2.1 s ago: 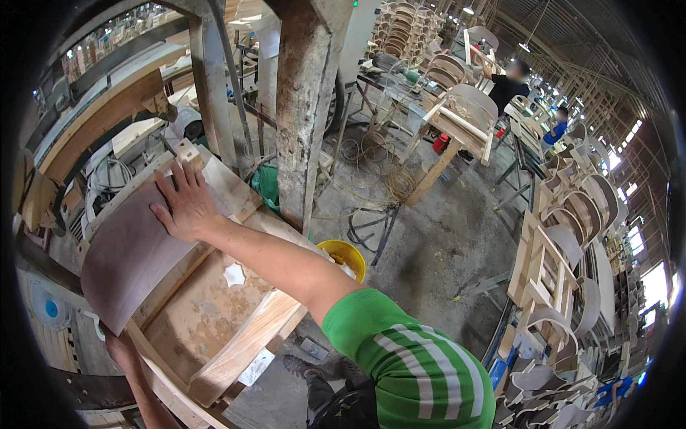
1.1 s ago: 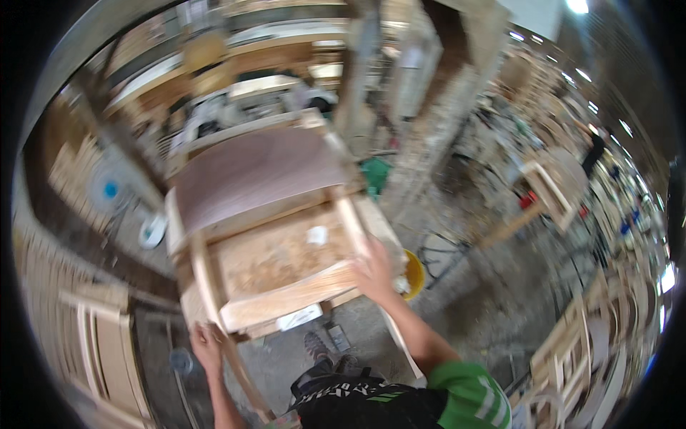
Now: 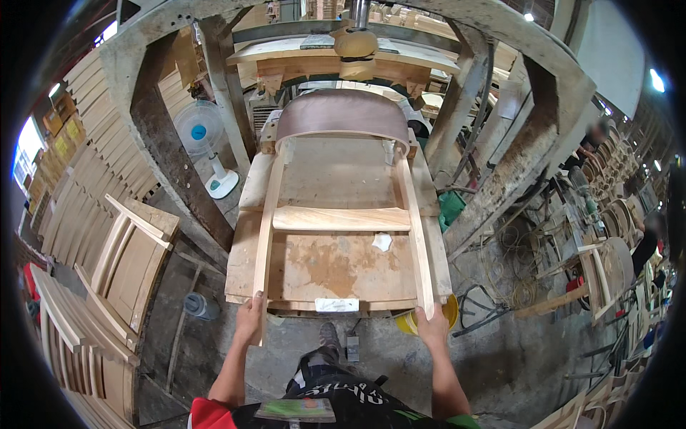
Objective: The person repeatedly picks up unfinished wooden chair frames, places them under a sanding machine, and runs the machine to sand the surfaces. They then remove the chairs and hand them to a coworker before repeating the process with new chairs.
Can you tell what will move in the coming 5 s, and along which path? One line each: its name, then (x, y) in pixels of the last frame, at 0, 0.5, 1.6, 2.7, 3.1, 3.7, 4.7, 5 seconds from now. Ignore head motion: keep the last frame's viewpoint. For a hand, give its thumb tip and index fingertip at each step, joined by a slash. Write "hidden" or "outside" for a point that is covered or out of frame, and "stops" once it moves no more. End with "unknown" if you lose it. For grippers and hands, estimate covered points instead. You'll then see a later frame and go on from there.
wooden chair frame with dark curved backrest: (342, 204) (339, 180) (336, 177) (341, 184) (341, 183) (341, 182) (349, 188) (343, 189)
left hand: (258, 293)/(262, 303) (256, 254)/(263, 271) (257, 262)/(271, 274) (253, 262)/(269, 277) (254, 262)/(269, 277) (253, 260)/(268, 275) (246, 255)/(257, 270) (249, 264)/(265, 278)
right hand: (419, 308)/(429, 306) (410, 281)/(421, 279) (414, 272)/(427, 266) (415, 273)/(426, 269) (416, 273)/(427, 269) (418, 274)/(431, 269) (404, 272)/(417, 269) (409, 277)/(422, 275)

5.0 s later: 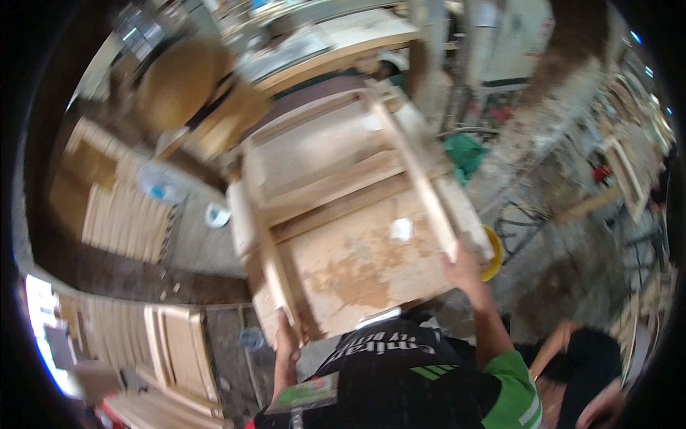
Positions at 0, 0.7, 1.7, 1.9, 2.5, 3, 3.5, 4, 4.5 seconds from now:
wooden chair frame with dark curved backrest: (332, 188) (329, 186) (330, 186) (330, 187) (332, 198) (328, 211) (352, 242) (356, 235) (372, 265)
left hand: (277, 311)/(299, 313) (271, 302)/(302, 313) (278, 305)/(301, 311) (269, 305)/(291, 310) (255, 319)/(275, 327) (259, 343)/(288, 351) (311, 389)/(310, 397) (286, 267)/(278, 270) (282, 305)/(273, 305)
right hand: (443, 254)/(456, 245) (458, 246)/(444, 251) (455, 243)/(445, 251) (451, 251)/(441, 260) (446, 283)/(440, 288) (468, 295)/(455, 302) (464, 345)/(461, 345) (438, 292)/(447, 283) (454, 320)/(460, 313)

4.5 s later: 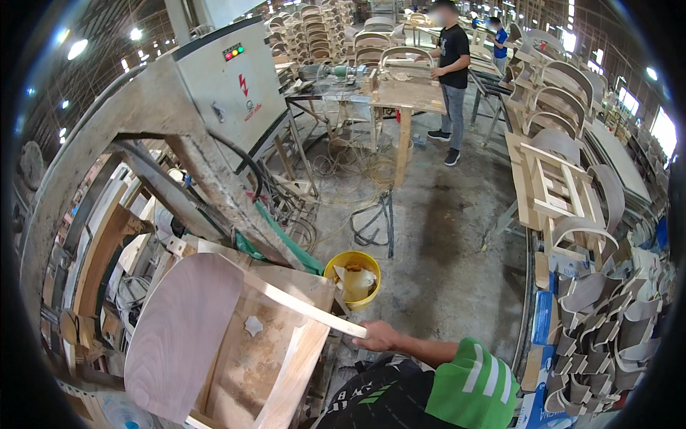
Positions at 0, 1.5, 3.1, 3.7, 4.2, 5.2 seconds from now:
wooden chair frame with dark curved backrest: (257, 365) (436, 112) (400, 72) (397, 73) (397, 67) (404, 74)
left hand: outside (365, 201)/(358, 203) (369, 99)/(365, 106) (371, 102)/(361, 106) (371, 134)/(360, 133) (412, 239)/(417, 239)
right hand: (351, 342)/(356, 332) (493, 183)/(493, 186) (432, 105)/(433, 108) (430, 112)/(438, 113) (418, 102)/(423, 94) (430, 116)/(432, 119)

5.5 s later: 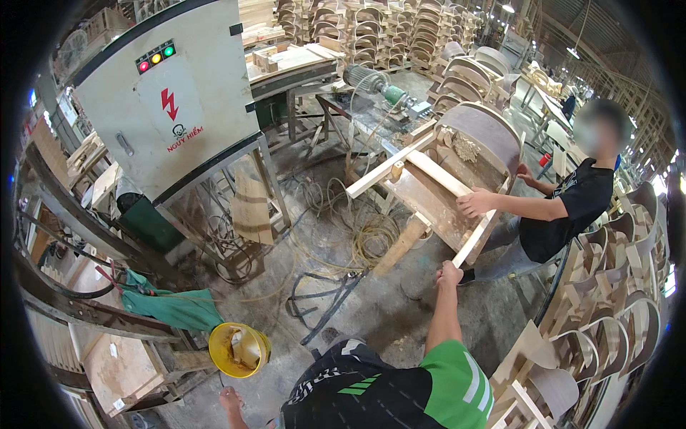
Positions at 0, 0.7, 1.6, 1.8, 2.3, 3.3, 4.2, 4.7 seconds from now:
wooden chair frame with dark curved backrest: (448, 174) (421, 200) stops
left hand: (228, 382)/(233, 386) (297, 423)/(307, 427) outside outside outside unknown
right hand: (447, 260)/(449, 264) (383, 295)/(385, 301) (231, 390)/(233, 387) (193, 404)/(196, 401) outside (89, 396)/(90, 390) (83, 394)/(79, 385) unknown

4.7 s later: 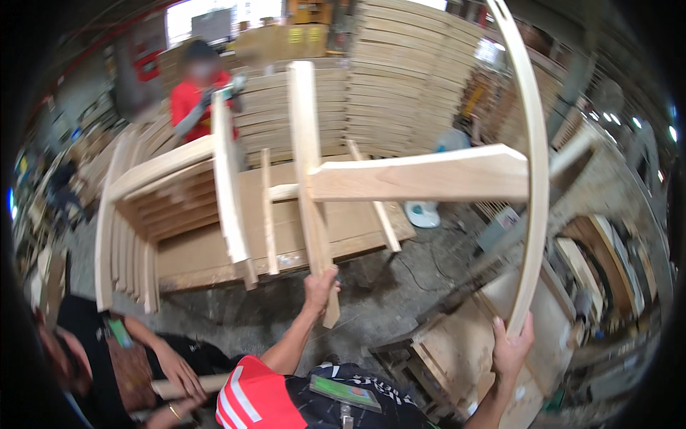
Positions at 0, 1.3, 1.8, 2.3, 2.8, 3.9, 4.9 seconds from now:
H-shaped light wooden chair frame: (418, 177) (405, 313) (413, 361) (429, 399) (488, 383) (477, 397) (480, 402)
left hand: (335, 268)/(335, 272) (316, 296)/(312, 290) (336, 333)/(334, 318) (358, 384)/(356, 374) (432, 379)/(416, 377) (411, 392)/(403, 380) (413, 392)/(409, 379)
right hand: (498, 323)/(514, 309) (460, 368)/(461, 370) (447, 410)/(448, 410) outside outside outside outside

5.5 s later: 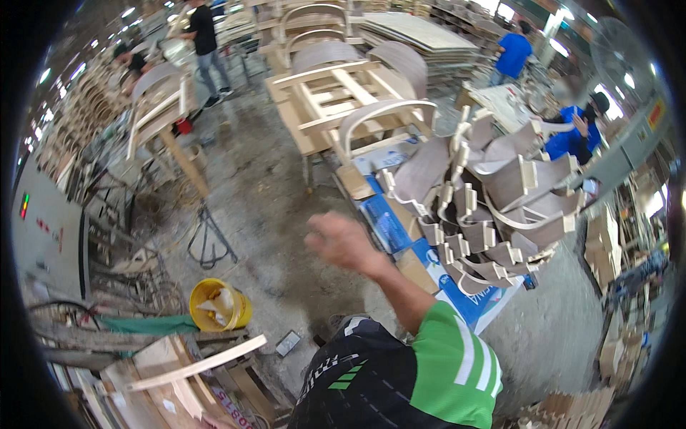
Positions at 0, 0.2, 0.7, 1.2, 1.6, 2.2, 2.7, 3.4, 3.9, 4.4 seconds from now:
dark curved backrest panel: (525, 177) (525, 177) (530, 159) (431, 46) (179, 312) (207, 347) (163, 414) outside outside outside
left hand: (210, 414)/(199, 417) (222, 352)/(209, 349) (263, 309)/(258, 304) (247, 333)/(231, 330) (195, 369)/(171, 391) (236, 417)/outside outside unknown
right hand: (311, 237)/(313, 220) (467, 178)/(481, 172) (545, 142)/(547, 145) (590, 54)/(563, 9) (221, 132)/(183, 156) (244, 232)/(240, 245) (155, 324)/(142, 318) (117, 392)/(106, 388) (123, 394)/(111, 387) (120, 391)/(108, 382)

